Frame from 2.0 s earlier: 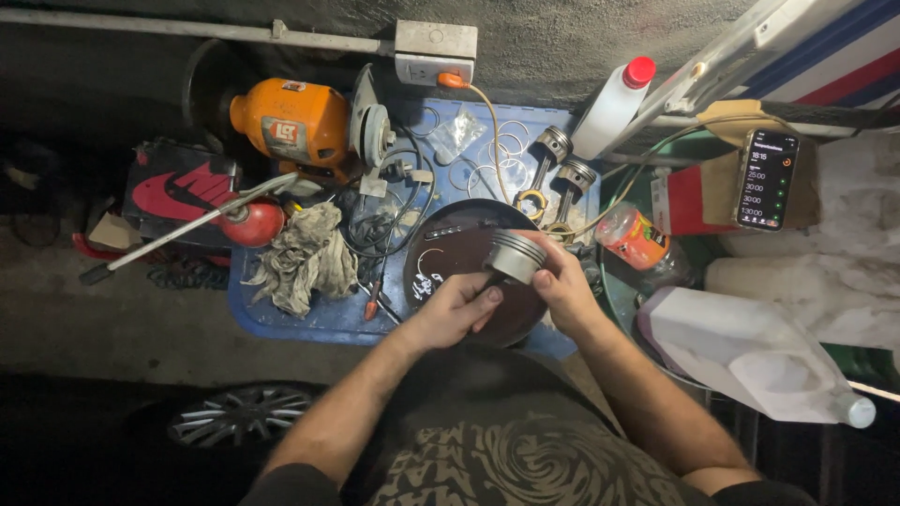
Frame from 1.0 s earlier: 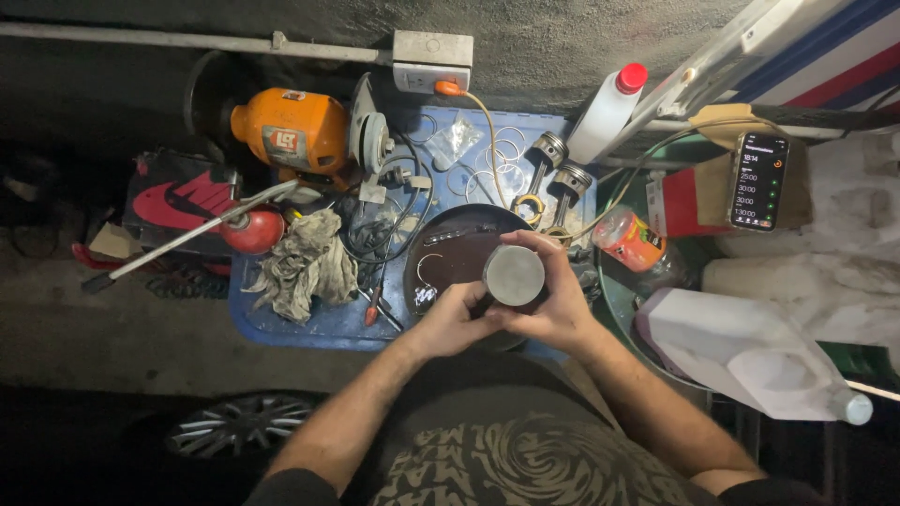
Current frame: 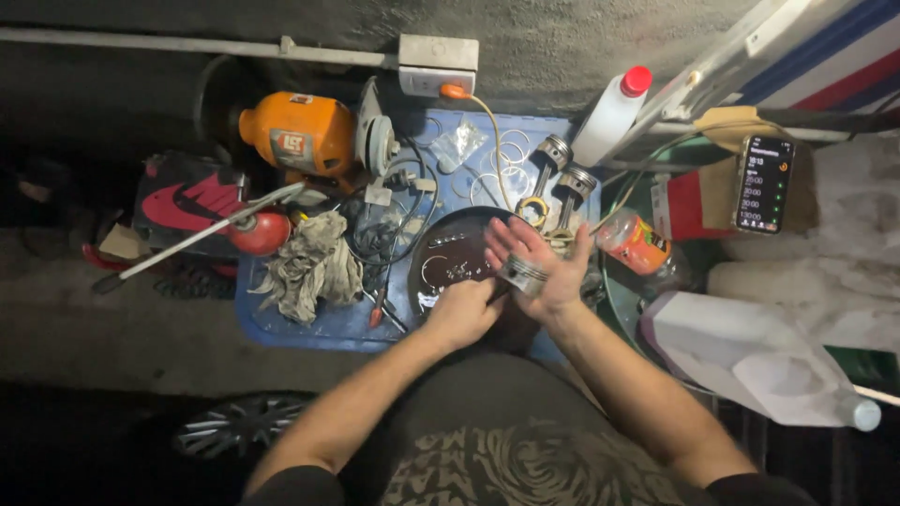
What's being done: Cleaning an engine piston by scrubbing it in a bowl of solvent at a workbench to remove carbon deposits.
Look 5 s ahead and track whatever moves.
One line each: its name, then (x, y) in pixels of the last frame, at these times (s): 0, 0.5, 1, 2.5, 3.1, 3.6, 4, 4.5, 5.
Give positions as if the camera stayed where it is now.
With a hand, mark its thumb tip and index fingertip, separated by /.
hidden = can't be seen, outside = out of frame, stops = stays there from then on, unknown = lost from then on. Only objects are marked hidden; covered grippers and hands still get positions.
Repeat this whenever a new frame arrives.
silver piston with connecting rod: (522, 275) (491, 252) (493, 258) (509, 266) (484, 286) (474, 273) (454, 277) (442, 281) (427, 285)
dirty grey rag: (321, 238) (321, 238) (321, 238) (321, 238) (321, 238) (316, 250) (406, 258) (458, 286) (405, 293)
left hand: (506, 300)/(492, 301) (492, 278)/(475, 292) (492, 292)/(482, 301) (504, 310)/(497, 312) (462, 301)/(460, 270) (309, 245)/(301, 246) (417, 295)/(408, 262) (473, 302)/(456, 271) (373, 233)/(405, 248)
right hand: (590, 227)/(511, 222) (581, 233)/(512, 234) (545, 251)/(496, 269) (474, 290)/(468, 252) (454, 317)/(460, 286) (456, 299)/(461, 285) (435, 311)/(436, 289) (428, 345)/(428, 330) (445, 301)/(451, 280)

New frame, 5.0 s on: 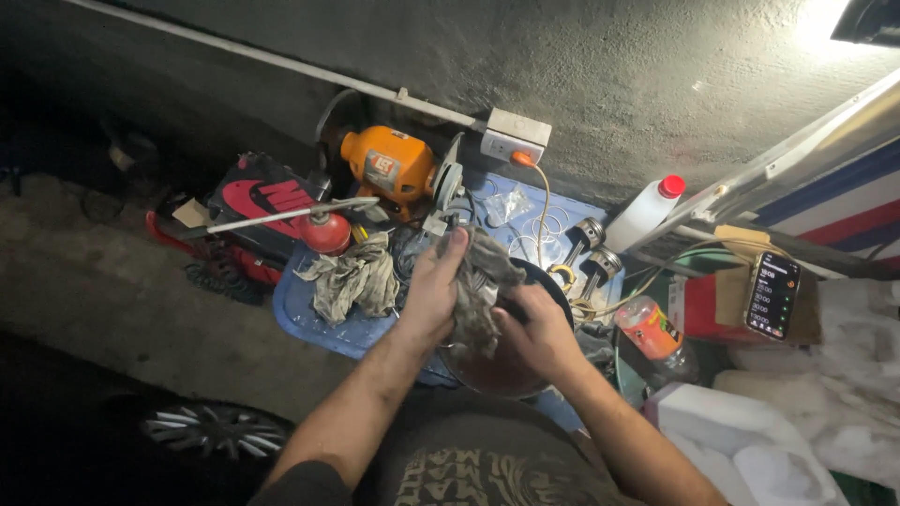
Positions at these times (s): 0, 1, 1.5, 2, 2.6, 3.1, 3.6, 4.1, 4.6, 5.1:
silver piston with connecting rod: (485, 291) (492, 290) (496, 289) (517, 273) (536, 225) (484, 268) (462, 259) (460, 261) (429, 255) (421, 250)
dirty grey rag: (478, 281) (524, 283) (487, 254) (480, 270) (523, 265) (521, 320) (496, 298) (533, 288) (570, 263) (565, 274)
left hand: (466, 228)/(483, 249) (539, 312)/(531, 269) (465, 224)/(484, 231) (458, 265)/(476, 238) (563, 325)/(550, 282) (526, 294)/(521, 224) (490, 260)/(477, 234) (481, 257)/(473, 235) (437, 245)/(430, 221) (389, 228)/(399, 210)
right hand: (490, 314)/(498, 300) (501, 336)/(517, 323) (483, 348)/(497, 326) (518, 326)/(502, 326) (553, 256)/(495, 257) (505, 325)/(490, 335) (506, 291)/(494, 266) (541, 296)/(529, 280) (562, 258)/(562, 249) (566, 265)/(564, 255)

